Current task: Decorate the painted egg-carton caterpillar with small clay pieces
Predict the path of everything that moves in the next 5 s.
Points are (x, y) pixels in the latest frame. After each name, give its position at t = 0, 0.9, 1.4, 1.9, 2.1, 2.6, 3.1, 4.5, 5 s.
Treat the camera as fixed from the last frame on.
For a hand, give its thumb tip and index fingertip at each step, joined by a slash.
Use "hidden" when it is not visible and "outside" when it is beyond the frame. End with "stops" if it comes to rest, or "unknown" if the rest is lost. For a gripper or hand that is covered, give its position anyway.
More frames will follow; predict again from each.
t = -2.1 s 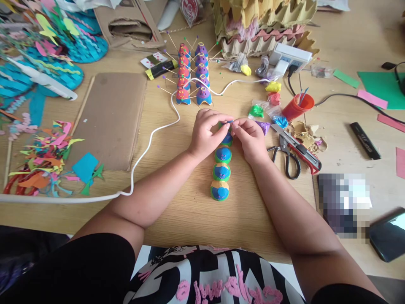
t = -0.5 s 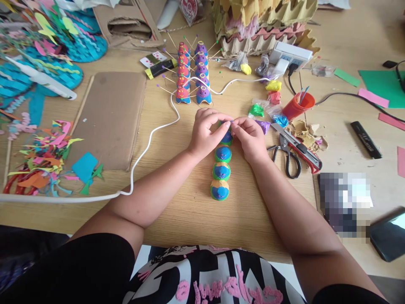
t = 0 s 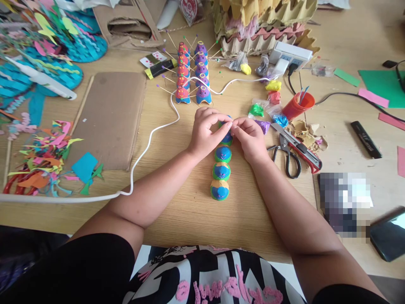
left hand: (231, 121)/(229, 122) (224, 118)/(225, 119) (225, 120)/(225, 121) (223, 120)/(224, 121) (220, 116)/(221, 117) (217, 116)/(221, 114) (219, 119)/(221, 114) (217, 116)/(221, 113) (219, 115)/(222, 113)
right hand: (230, 124)/(231, 128) (236, 118)/(236, 122) (235, 119)/(234, 123) (235, 119)/(234, 123) (235, 118)/(234, 123) (236, 116)/(236, 124) (236, 116)/(237, 124) (231, 120)/(237, 123) (246, 110)/(240, 126)

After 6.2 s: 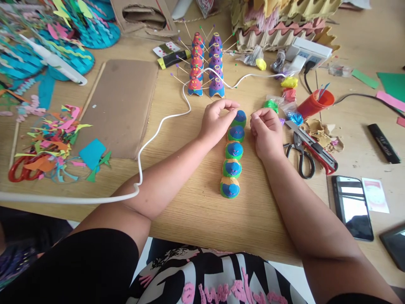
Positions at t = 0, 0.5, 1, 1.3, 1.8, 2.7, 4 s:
blue and green egg-carton caterpillar: (234, 152) (234, 152) (233, 145) (233, 138) stops
left hand: (232, 111)/(237, 107) (235, 108)/(236, 106) (233, 106)/(236, 105) (235, 105)/(236, 104) (243, 109)/(240, 108) (245, 113)/(241, 114) (234, 103)/(232, 108)
right hand: (253, 109)/(254, 119) (256, 110)/(252, 129) (251, 110)/(249, 127) (248, 112)/(249, 121) (257, 109)/(250, 128) (254, 113)/(248, 117) (239, 114)/(245, 123)

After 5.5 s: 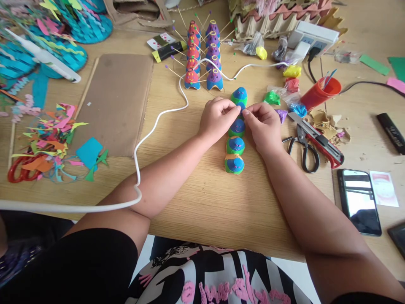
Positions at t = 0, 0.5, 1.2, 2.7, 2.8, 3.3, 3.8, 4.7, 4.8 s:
left hand: (238, 106)/(234, 114) (236, 108)/(233, 115) (230, 101)/(228, 110) (227, 123)/(228, 124) stops
right hand: (241, 106)/(245, 115) (238, 108)/(243, 115) (243, 104)/(242, 115) (248, 103)/(243, 127) stops

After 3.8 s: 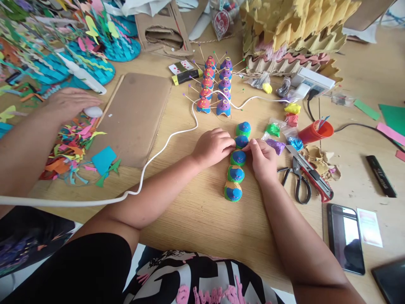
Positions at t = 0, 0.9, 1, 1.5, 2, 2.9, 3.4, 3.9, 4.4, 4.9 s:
left hand: (233, 146)/(231, 149) (233, 146)/(232, 148) (232, 146)/(232, 148) (233, 147)/(231, 148) (232, 147)/(232, 147) (233, 146)/(235, 149) (233, 147)/(234, 150) (228, 145)/(228, 148) (243, 147)/(235, 144) (243, 150)/(239, 143)
right hand: (251, 137)/(245, 155) (250, 137)/(244, 154) (251, 137)/(243, 153) (251, 136)/(243, 154) (251, 137)/(243, 154) (250, 137)/(244, 154) (250, 137)/(244, 154) (251, 137)/(244, 155) (240, 148)/(241, 145) (246, 146)/(245, 149)

